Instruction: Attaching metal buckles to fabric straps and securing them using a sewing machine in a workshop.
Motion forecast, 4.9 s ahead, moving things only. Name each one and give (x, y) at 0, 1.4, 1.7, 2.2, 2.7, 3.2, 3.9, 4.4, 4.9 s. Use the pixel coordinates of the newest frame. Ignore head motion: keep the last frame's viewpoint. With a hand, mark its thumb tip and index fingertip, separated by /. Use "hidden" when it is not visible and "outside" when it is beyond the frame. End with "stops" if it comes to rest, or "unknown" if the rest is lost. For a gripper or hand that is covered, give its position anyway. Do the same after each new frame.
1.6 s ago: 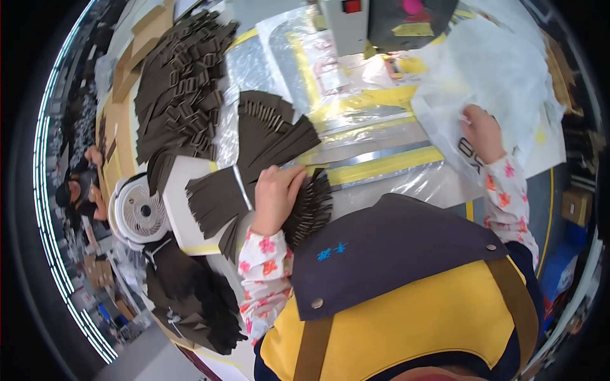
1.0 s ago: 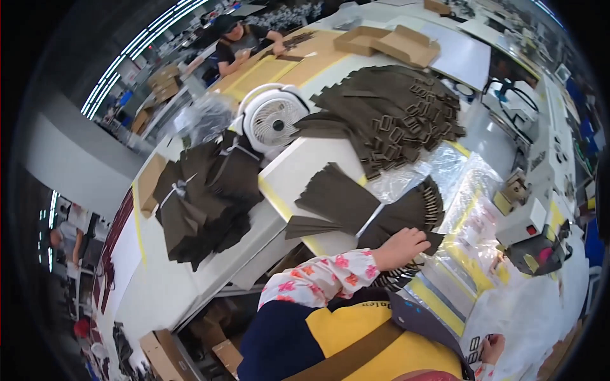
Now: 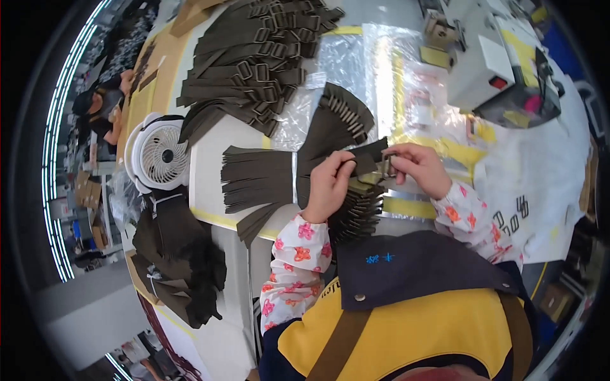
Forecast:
metal buckle: (387, 166) (347, 168) hidden hidden hidden hidden hidden hidden hidden
metal buckle: (523, 205) (523, 205) (523, 205) (523, 203) (459, 191) (372, 171) (348, 177) (351, 177) (375, 177)
tied bundle of olive straps: (305, 177) (311, 169) (317, 170) (312, 179) stops
left hand: (353, 161)/(353, 158) (342, 172)/(340, 162) (359, 181)/(357, 173) (368, 174)/(374, 165) (366, 173)/(367, 170) (360, 169)/(361, 167) (345, 186)/(343, 182) (347, 180)/(340, 180) (366, 185)/(359, 176)
right hand: (397, 159)/(388, 151) (350, 171)/(353, 168) (396, 182)/(400, 175) (517, 205)/(524, 198) (466, 190)/(465, 185) (370, 165)/(367, 164) (351, 179)/(356, 175) (355, 179)/(362, 174) (382, 173)/(388, 167)

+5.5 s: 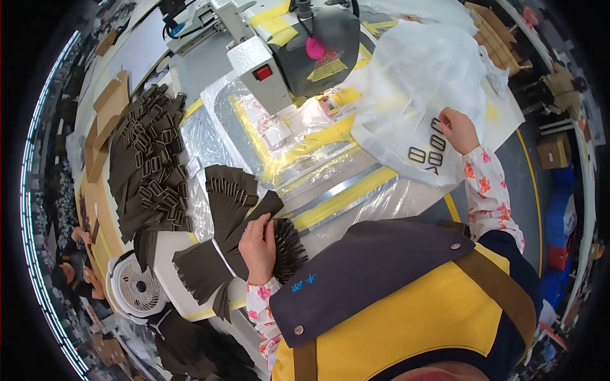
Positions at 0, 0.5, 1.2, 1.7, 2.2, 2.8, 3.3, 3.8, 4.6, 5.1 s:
metal buckle: (438, 125) (450, 118) (308, 181) (308, 197) (271, 206) (259, 224) (262, 232) (250, 236) (253, 239) (268, 229)
left hand: (269, 224)/(267, 218) (269, 225)/(266, 219) (275, 234)/(274, 224) (281, 221)/(278, 221) (260, 216)/(261, 214) (260, 234)/(253, 229) (264, 242)/(258, 241) (250, 239)/(246, 241) (250, 240)/(247, 241) (269, 231)/(262, 231)
right hand: (435, 126)/(439, 122) (449, 120)/(450, 114) (314, 178)/(314, 178) (310, 192)/(307, 191) (270, 201)/(268, 204) (264, 218)/(264, 215) (270, 223)/(272, 219) (260, 236)/(263, 231) (263, 244)/(264, 237) (279, 228)/(279, 222)

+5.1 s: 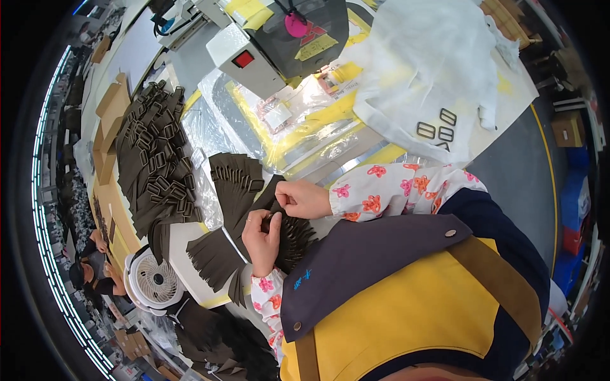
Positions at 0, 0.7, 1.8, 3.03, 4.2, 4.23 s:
metal buckle: (448, 116) (448, 116) (293, 150) (253, 207) (256, 221) (256, 218)
left hand: (275, 214)/(268, 214) (273, 214)/(270, 208) (272, 201)/(266, 194) (255, 212)/(249, 209) (262, 221)/(251, 216) (263, 221)/(250, 214)
right hand: (285, 209)/(285, 203) (426, 136)/(425, 126) (304, 143)/(300, 143) (261, 198)/(258, 196) (270, 214)/(268, 211) (271, 213)/(268, 210)

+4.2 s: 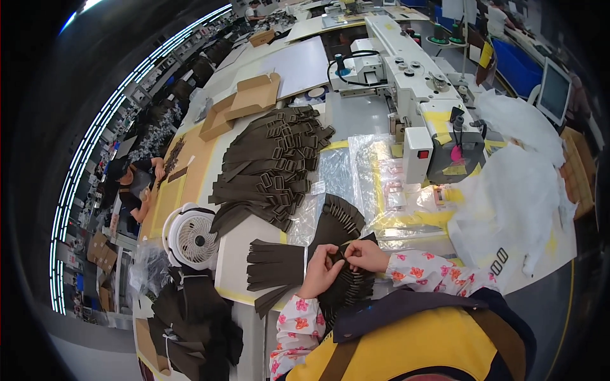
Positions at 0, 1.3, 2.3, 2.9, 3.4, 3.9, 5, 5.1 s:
metal buckle: (501, 255) (443, 231) (359, 243) (345, 250) (345, 249) (343, 254) hidden hidden
left hand: (340, 260)/(335, 249) (354, 257)/(357, 252) (349, 246)/(349, 242) (338, 257)/(333, 255) (340, 256)/(335, 254) (338, 256)/(334, 253) (363, 257)/(359, 255) (365, 262)/(361, 260)
right hand: (347, 259)/(347, 256) (449, 230)/(446, 228) (356, 241)/(352, 240) (349, 251)/(352, 248) (349, 253)/(354, 247) (347, 256)/(349, 254) (501, 260)/(504, 254) (502, 262)/(505, 257)

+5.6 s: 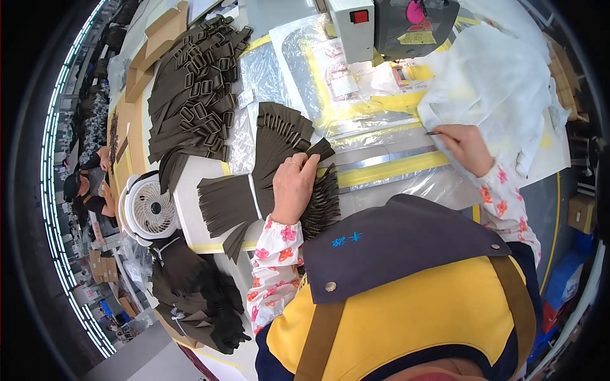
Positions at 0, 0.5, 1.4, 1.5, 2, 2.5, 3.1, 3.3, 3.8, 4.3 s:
metal buckle: (434, 133) (334, 135) (286, 165) (285, 170) (289, 168) hidden hidden hidden hidden hidden
metal buckle: hidden hidden hidden hidden hidden hidden (478, 168) (480, 175) (494, 146) (391, 133)
left hand: (313, 167)/(315, 157) (295, 148)/(292, 144) (283, 173)/(279, 175) (280, 176)/(276, 177) (288, 176)/(281, 168) (310, 172)/(310, 166) (313, 174)/(313, 168) (312, 163)/(313, 151) (312, 164)/(313, 157) (324, 164)/(329, 149)
right hand: (443, 137)/(439, 133) (339, 132)/(333, 124) (294, 165)/(298, 162) (295, 169)/(299, 167) (301, 171)/(300, 169) (472, 162)/(475, 158) (481, 175)/(483, 166) (480, 180)/(482, 168) (498, 154)/(499, 149) (400, 134)/(396, 120)

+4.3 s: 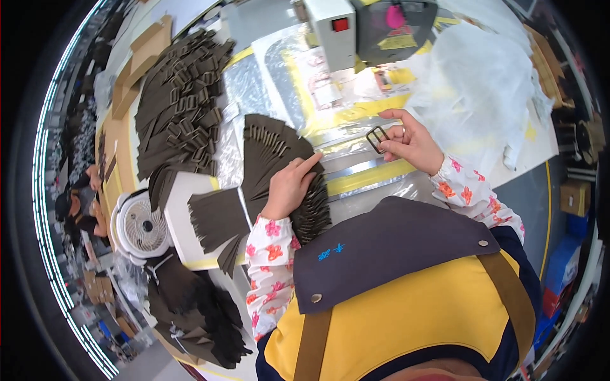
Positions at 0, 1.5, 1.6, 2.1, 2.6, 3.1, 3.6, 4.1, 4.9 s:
metal buckle: (377, 139) (282, 183) (282, 180) hidden hidden hidden hidden hidden hidden
metal buckle: hidden hidden hidden hidden (456, 166) (439, 124) (331, 151) (314, 140) (296, 162)
left hand: (312, 174)/(316, 158) (279, 186)/(273, 186) (278, 185)/(272, 179) (299, 191)/(296, 190) (299, 178)/(298, 165) (296, 181)/(296, 170) (280, 170)/(279, 170) (296, 168)/(295, 166) (283, 171)/(281, 168)
right hand: (386, 139)/(381, 125) (289, 186)/(293, 183) (290, 184)/(292, 182) (401, 144)/(400, 139) (456, 170)/(460, 165) (450, 125)/(448, 119) (347, 145)/(336, 144) (325, 134)/(321, 125) (303, 155)/(296, 159)

